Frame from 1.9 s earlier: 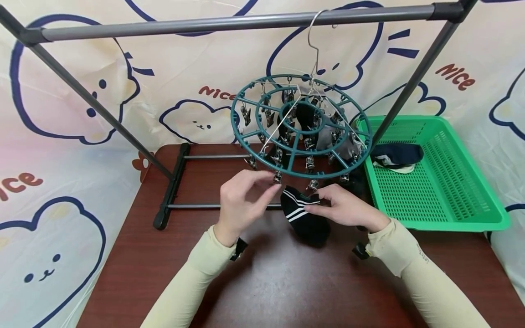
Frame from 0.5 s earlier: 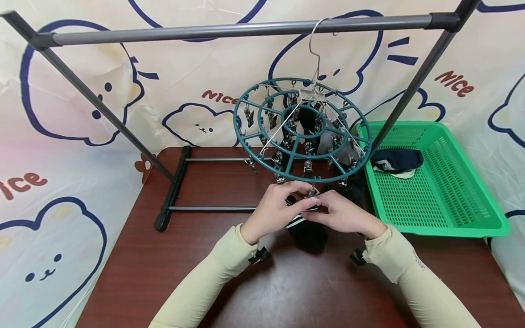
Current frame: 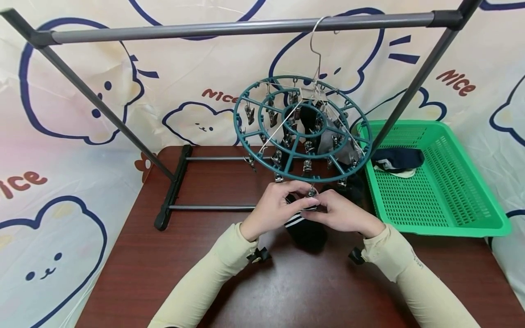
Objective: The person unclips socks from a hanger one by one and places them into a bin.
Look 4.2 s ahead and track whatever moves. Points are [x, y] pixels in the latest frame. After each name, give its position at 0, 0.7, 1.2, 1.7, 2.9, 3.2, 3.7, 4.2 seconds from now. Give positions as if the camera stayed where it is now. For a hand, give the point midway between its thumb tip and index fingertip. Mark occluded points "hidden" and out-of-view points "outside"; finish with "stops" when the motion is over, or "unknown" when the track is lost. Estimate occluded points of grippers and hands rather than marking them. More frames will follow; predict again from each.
black sock with white stripes: [306, 225] [305, 224] [306, 226] [307, 234] [355, 216] [374, 205] [422, 173] [441, 149]
left hand: [309, 197] [308, 196] [307, 196] [306, 194] [294, 189] [292, 188] [289, 186] [286, 185]
right hand: [298, 215] [296, 215] [306, 220] [306, 226] [355, 209] [379, 198] [426, 152] [449, 137]

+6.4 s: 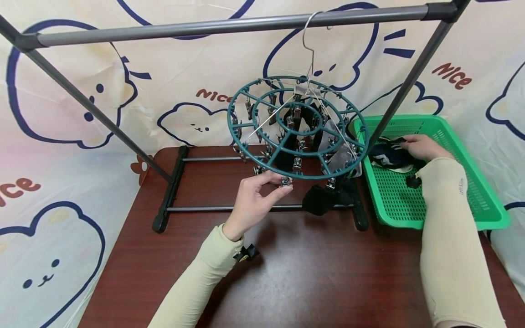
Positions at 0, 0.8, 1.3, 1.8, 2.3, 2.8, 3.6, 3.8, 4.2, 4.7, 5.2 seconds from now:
black sock with white stripes: [400, 153] [397, 158] [394, 158] [392, 158] [388, 158] [388, 158] [397, 159] stops
left hand: [285, 185] [285, 185] [285, 183] [285, 185] [285, 185] [285, 185] [283, 184] [281, 184] [272, 179] [259, 173] [255, 172]
right hand: [396, 139] [384, 149] unknown

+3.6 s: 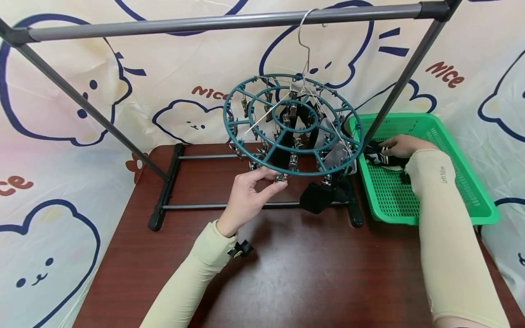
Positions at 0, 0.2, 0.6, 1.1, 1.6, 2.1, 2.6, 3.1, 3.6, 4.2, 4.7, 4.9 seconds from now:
plain black sock: [316, 198] [316, 198] [316, 198] [316, 198] [316, 198] [287, 205] [293, 210] [294, 211] [295, 214] stops
left hand: [279, 182] [277, 181] [268, 177] [255, 171] [251, 169] [251, 171] [256, 176] [259, 177] [288, 194] [303, 185] [301, 188] [301, 189]
right hand: [377, 148] [381, 138] [374, 164] [338, 201] [306, 196] [296, 196] [294, 198] stops

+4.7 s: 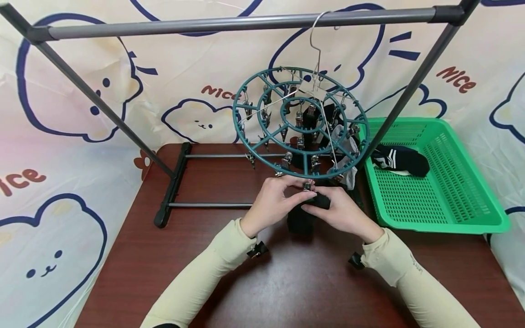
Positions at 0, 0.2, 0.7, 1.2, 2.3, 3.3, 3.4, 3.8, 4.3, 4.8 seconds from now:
plain black sock: [302, 217] [302, 217] [302, 216] [303, 217] [306, 226] [339, 212] [350, 206] [394, 168] [424, 140] [441, 131]
right hand: [298, 199] [298, 199] [298, 199] [297, 200] [296, 215] [334, 201] [344, 194] [392, 158] [428, 125] [443, 127]

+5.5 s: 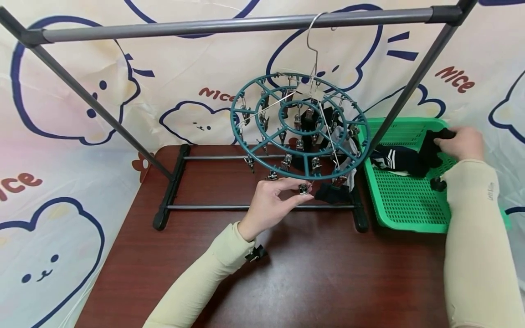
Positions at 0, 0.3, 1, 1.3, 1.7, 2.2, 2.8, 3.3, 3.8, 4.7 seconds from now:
plain black sock: [431, 148] [432, 149] [410, 145] [406, 147] [402, 150] [396, 151] [393, 152] [391, 153] [388, 154] [386, 155]
right hand: [437, 135] [436, 137] [401, 141] [396, 142] [394, 144] [389, 149] [386, 150] unknown

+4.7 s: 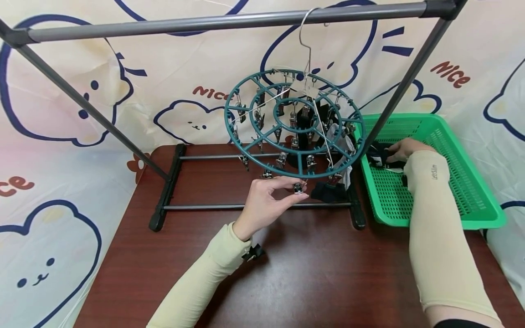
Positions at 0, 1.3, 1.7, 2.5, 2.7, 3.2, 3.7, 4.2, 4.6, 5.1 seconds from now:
plain black sock: [382, 152] [399, 156] stops
dark navy sock: [329, 193] [329, 193] [329, 193] [298, 208] [294, 214] [291, 215] [294, 218] [297, 223] stops
left hand: [300, 190] [290, 189] [277, 187] [257, 176] [250, 172] [254, 176] [283, 196] [301, 184] [302, 190] [300, 190]
right hand: [382, 154] [391, 136] [347, 186] [295, 201] [293, 209] stops

